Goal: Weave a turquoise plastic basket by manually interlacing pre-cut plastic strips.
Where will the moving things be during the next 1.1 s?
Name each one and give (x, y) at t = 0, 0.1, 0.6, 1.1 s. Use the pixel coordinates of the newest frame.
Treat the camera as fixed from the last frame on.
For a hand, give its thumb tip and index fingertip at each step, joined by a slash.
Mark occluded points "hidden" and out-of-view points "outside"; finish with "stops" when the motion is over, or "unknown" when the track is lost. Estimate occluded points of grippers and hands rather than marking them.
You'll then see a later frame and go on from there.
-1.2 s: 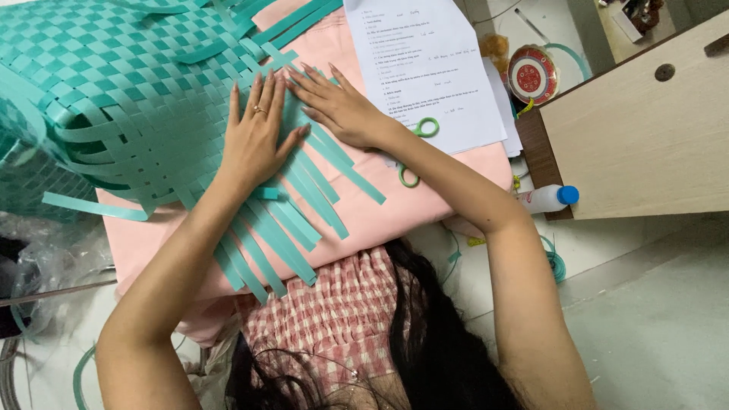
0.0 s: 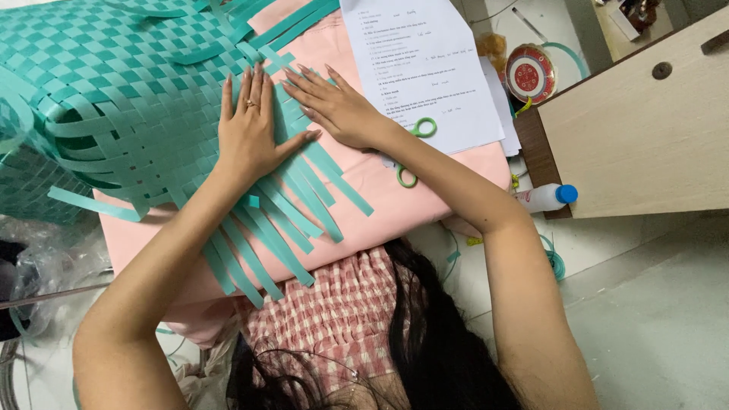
left hand: (316, 134)/(268, 71) (315, 136)/(268, 71) (331, 143)/(284, 74) (321, 151)/(277, 84)

